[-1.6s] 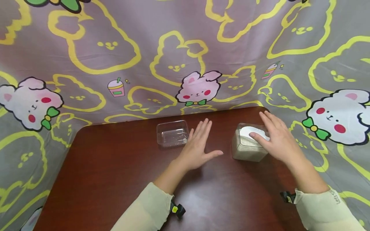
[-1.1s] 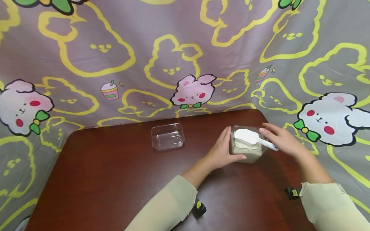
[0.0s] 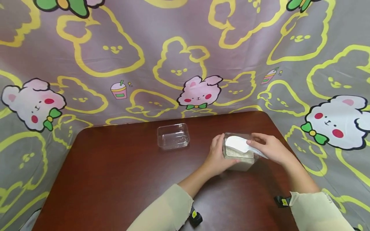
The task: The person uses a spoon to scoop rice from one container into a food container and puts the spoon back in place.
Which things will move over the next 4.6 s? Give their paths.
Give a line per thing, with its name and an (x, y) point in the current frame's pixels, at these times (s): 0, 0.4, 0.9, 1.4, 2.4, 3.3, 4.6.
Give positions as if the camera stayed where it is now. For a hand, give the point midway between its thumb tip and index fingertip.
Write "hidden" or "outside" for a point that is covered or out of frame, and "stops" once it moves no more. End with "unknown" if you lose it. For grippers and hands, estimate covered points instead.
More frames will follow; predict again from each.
clear square container of rice: (240, 153) (216, 158) (189, 166) (176, 169) stops
white plastic scoop: (242, 146) (218, 152) (190, 161) (175, 165) (175, 164) (179, 163) (173, 163)
left hand: (232, 146) (209, 153) (180, 164) (166, 166) (170, 162) stops
right hand: (250, 138) (227, 145) (199, 154) (185, 158) (188, 164) (194, 160) (185, 162)

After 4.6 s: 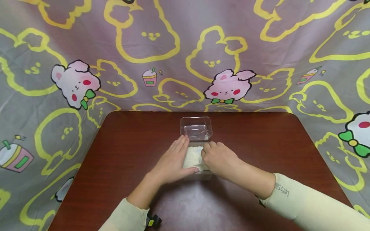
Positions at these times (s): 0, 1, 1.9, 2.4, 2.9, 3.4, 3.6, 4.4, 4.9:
white plastic scoop: (198, 153) (202, 157) (209, 151) (211, 136) (203, 125) (196, 126) (194, 126) (201, 123) (207, 122)
right hand: (208, 155) (212, 162) (220, 155) (222, 141) (211, 129) (204, 128) (203, 127) (209, 122) (216, 123)

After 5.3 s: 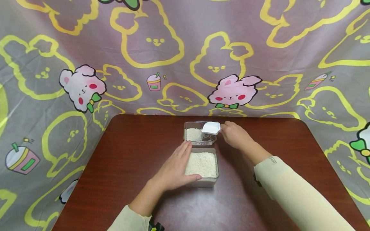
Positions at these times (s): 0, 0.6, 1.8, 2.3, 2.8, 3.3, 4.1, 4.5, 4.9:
white plastic scoop: (213, 128) (213, 129) (210, 157) (206, 161) (205, 161) (204, 159) (201, 160) (199, 160) (199, 163)
right hand: (221, 131) (221, 131) (222, 157) (219, 160) (218, 160) (216, 159) (208, 161) (205, 162) (205, 164)

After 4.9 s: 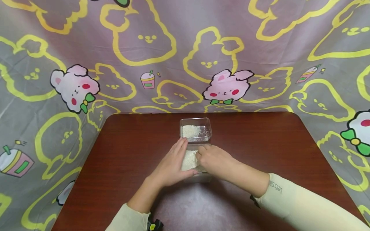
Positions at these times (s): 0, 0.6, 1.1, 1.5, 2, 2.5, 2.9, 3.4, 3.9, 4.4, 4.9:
white plastic scoop: (195, 158) (195, 159) (197, 158) (204, 157) (205, 160) (204, 159) (204, 159) (206, 151) (208, 138) (208, 125) (205, 128)
right hand: (201, 159) (204, 163) (208, 162) (215, 158) (218, 158) (219, 158) (217, 158) (218, 151) (221, 139) (220, 129) (215, 131)

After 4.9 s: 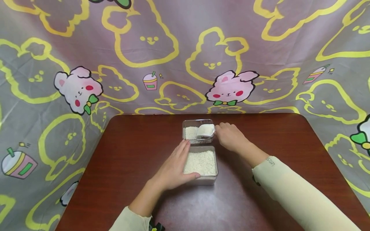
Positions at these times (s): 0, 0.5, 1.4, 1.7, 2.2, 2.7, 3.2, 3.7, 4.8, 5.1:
white plastic scoop: (208, 130) (208, 130) (214, 126) (214, 126) (210, 147) (206, 159) (202, 164) (197, 161) stops
right hand: (218, 133) (217, 129) (224, 131) (223, 131) (221, 150) (217, 161) (211, 168) (204, 169) (203, 159) (203, 165)

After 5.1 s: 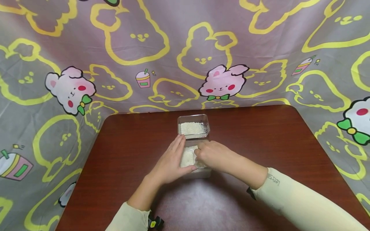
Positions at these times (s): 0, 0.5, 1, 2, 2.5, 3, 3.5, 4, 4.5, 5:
white plastic scoop: (191, 155) (193, 158) (194, 158) (199, 153) (199, 153) (200, 152) (204, 142) (206, 124) stops
right hand: (198, 158) (202, 161) (204, 162) (210, 158) (209, 157) (210, 156) (214, 147) (213, 127) (215, 128) (215, 130)

